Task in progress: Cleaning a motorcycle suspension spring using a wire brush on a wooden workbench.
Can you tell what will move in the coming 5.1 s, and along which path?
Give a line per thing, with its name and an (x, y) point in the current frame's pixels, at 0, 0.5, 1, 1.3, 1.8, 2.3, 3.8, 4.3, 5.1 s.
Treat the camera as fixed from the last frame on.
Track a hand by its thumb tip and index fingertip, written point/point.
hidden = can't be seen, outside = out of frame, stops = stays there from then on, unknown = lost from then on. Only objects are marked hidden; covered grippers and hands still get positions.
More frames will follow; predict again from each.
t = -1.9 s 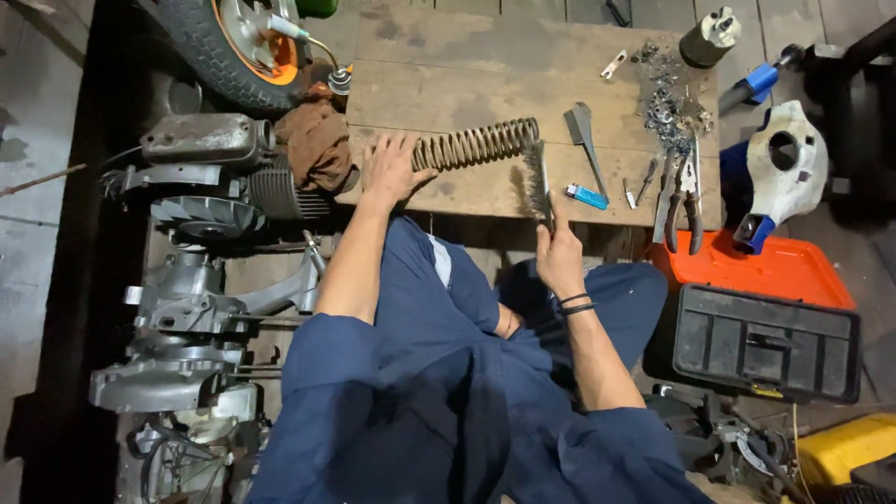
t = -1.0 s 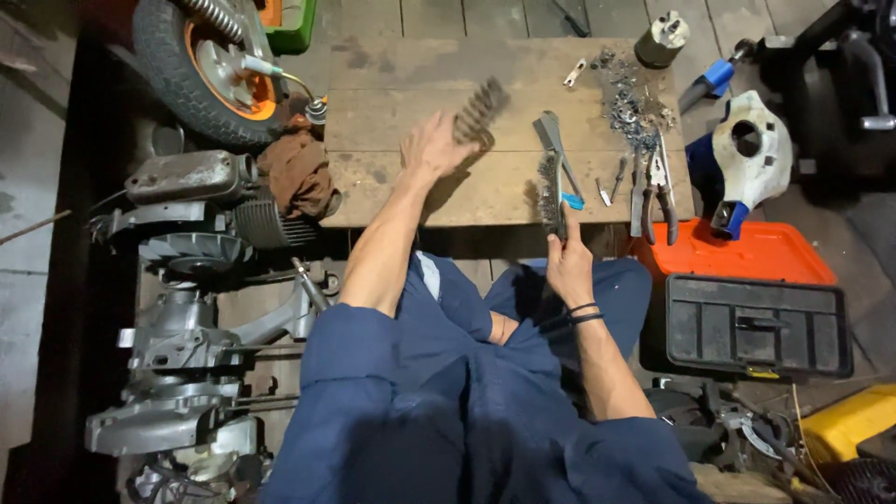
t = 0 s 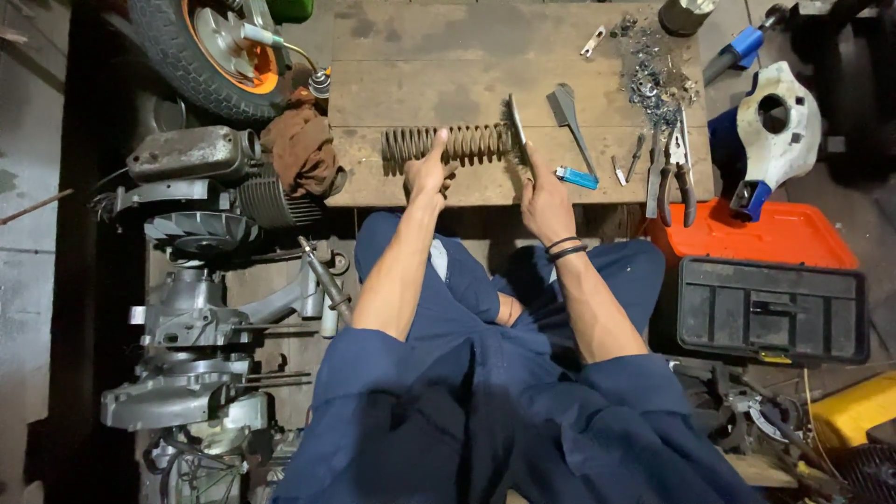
rusty coil suspension spring: (447, 143) (441, 142) (445, 147) (447, 143) (443, 143) (446, 141) (489, 140) stops
wire brush: (517, 132) (508, 126) (513, 138) (519, 149) (495, 90) (513, 77) (500, 117) (532, 98) (492, 107)
left hand: (445, 132)/(444, 156) (473, 150)/(454, 118) (468, 161)/(453, 129) (470, 157)/(451, 126) (471, 156)/(454, 125) (471, 155)/(455, 125) (471, 167)/(449, 140) stops
right hand: (525, 182)/(526, 143) (521, 178)/(518, 138) (523, 189)/(523, 155) (529, 199)/(528, 163) (508, 149)/(506, 106) (519, 138)/(524, 103) (513, 166)/(513, 131) (537, 139)/(539, 117) (500, 141)/(502, 121)

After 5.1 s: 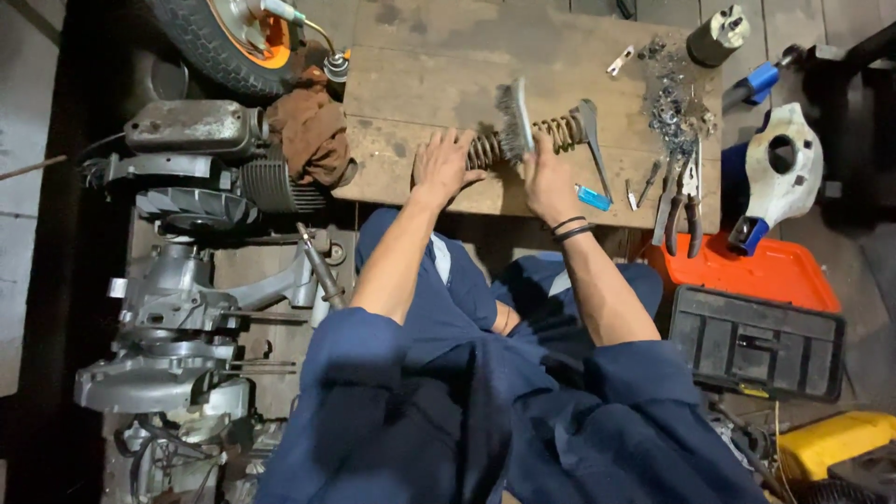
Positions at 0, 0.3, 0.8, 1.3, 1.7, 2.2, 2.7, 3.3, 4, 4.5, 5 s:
rusty coil suspension spring: (505, 147) (504, 145) (500, 143) (500, 141) (499, 141) (495, 139) (491, 134) (493, 136) (496, 138) (498, 131) (501, 158)
wire brush: (519, 119) (487, 104) (522, 109) (511, 169) (495, 133) (490, 119) (487, 103) (495, 139) (509, 164) (541, 179) (515, 126)
left hand: (487, 176)/(471, 140) (483, 173)/(469, 143) (484, 169)/(464, 143) (492, 167)/(466, 138) (484, 172)/(466, 137) (482, 169)/(468, 130) (478, 162)/(467, 124) (477, 164)/(468, 126) (479, 164)/(475, 122) (489, 156)/(471, 123) (489, 189)/(467, 155)
right hand: (523, 155)/(527, 135) (496, 153)/(499, 112) (530, 155)/(531, 120) (532, 214)/(523, 171) (505, 176)/(502, 134) (500, 165)/(496, 120) (495, 156)/(496, 104) (517, 179)/(503, 141) (528, 203)/(518, 165) (541, 225)/(551, 187) (530, 174)/(529, 129)

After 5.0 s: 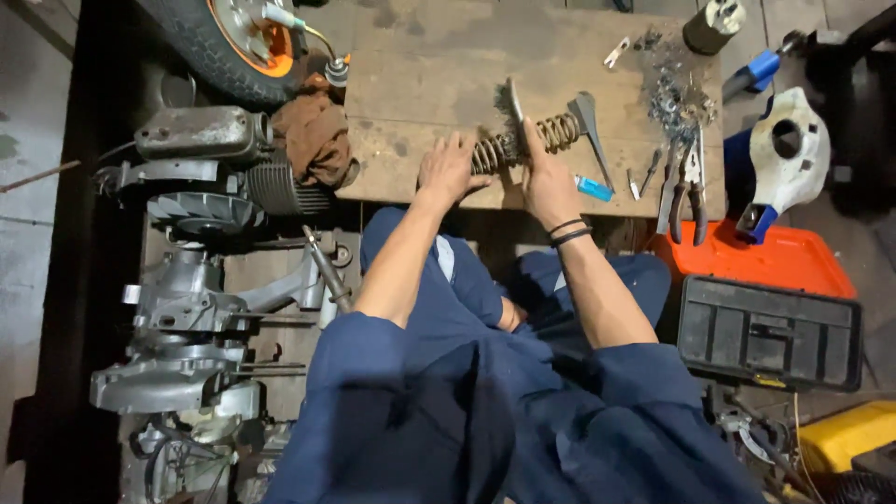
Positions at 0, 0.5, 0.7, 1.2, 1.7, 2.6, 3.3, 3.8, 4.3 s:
wire brush: (514, 115) (507, 165) (518, 130) (509, 154) (513, 167) (487, 89) (529, 157) (493, 101) (513, 148)
right hand: (531, 163)/(528, 117) (533, 213)/(521, 172) (535, 186)/(527, 135) (539, 196)/(521, 158) (543, 218)/(526, 171) (506, 145)/(498, 94) (533, 195)/(539, 163) (506, 135)/(504, 103) (537, 185)/(529, 149)

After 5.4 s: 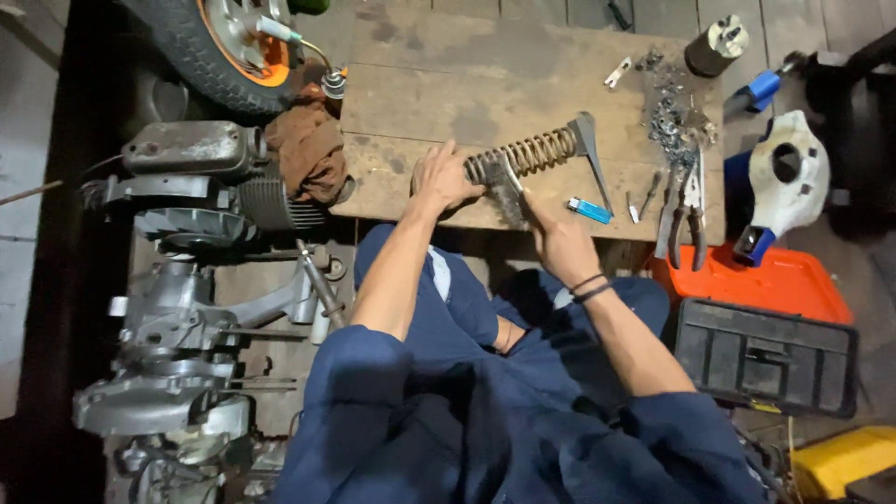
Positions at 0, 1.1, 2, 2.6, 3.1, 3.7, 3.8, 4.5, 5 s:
wire brush: (508, 188) (505, 179) (483, 107) (485, 101) (505, 126) (506, 122) (488, 105) (506, 161) (496, 127)
right hand: (536, 231)/(525, 196) (533, 221)/(521, 185) (504, 159)/(494, 116) (503, 154)/(495, 112) (528, 180)/(518, 135) (533, 181)/(521, 133) (514, 160)/(498, 116) (535, 213)/(520, 167) (515, 179)/(502, 132)

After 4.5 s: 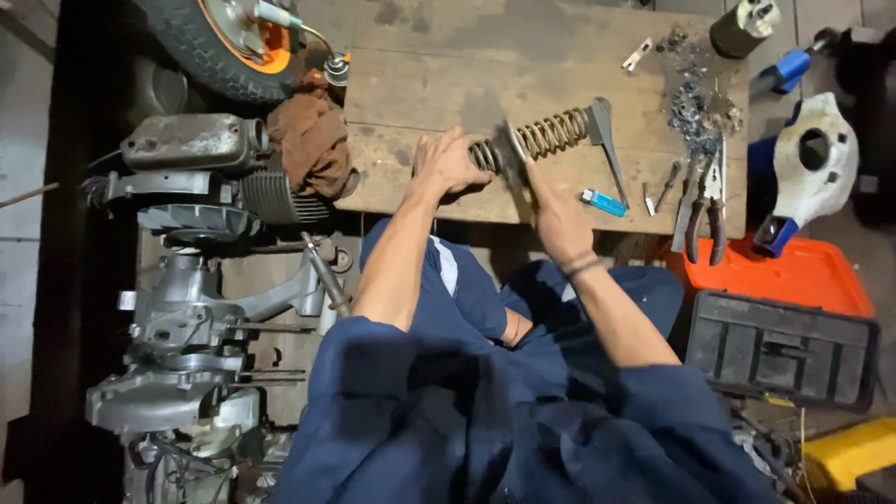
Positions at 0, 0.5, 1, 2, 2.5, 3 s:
wire brush: (514, 154) (504, 119) (492, 95) (528, 137) (527, 195) hidden
right hand: (543, 209)/(528, 160) (523, 174)/(511, 125) (515, 149)/(500, 106) (550, 186)/(542, 139) (551, 240)/(544, 202) (646, 73)/(655, 42)

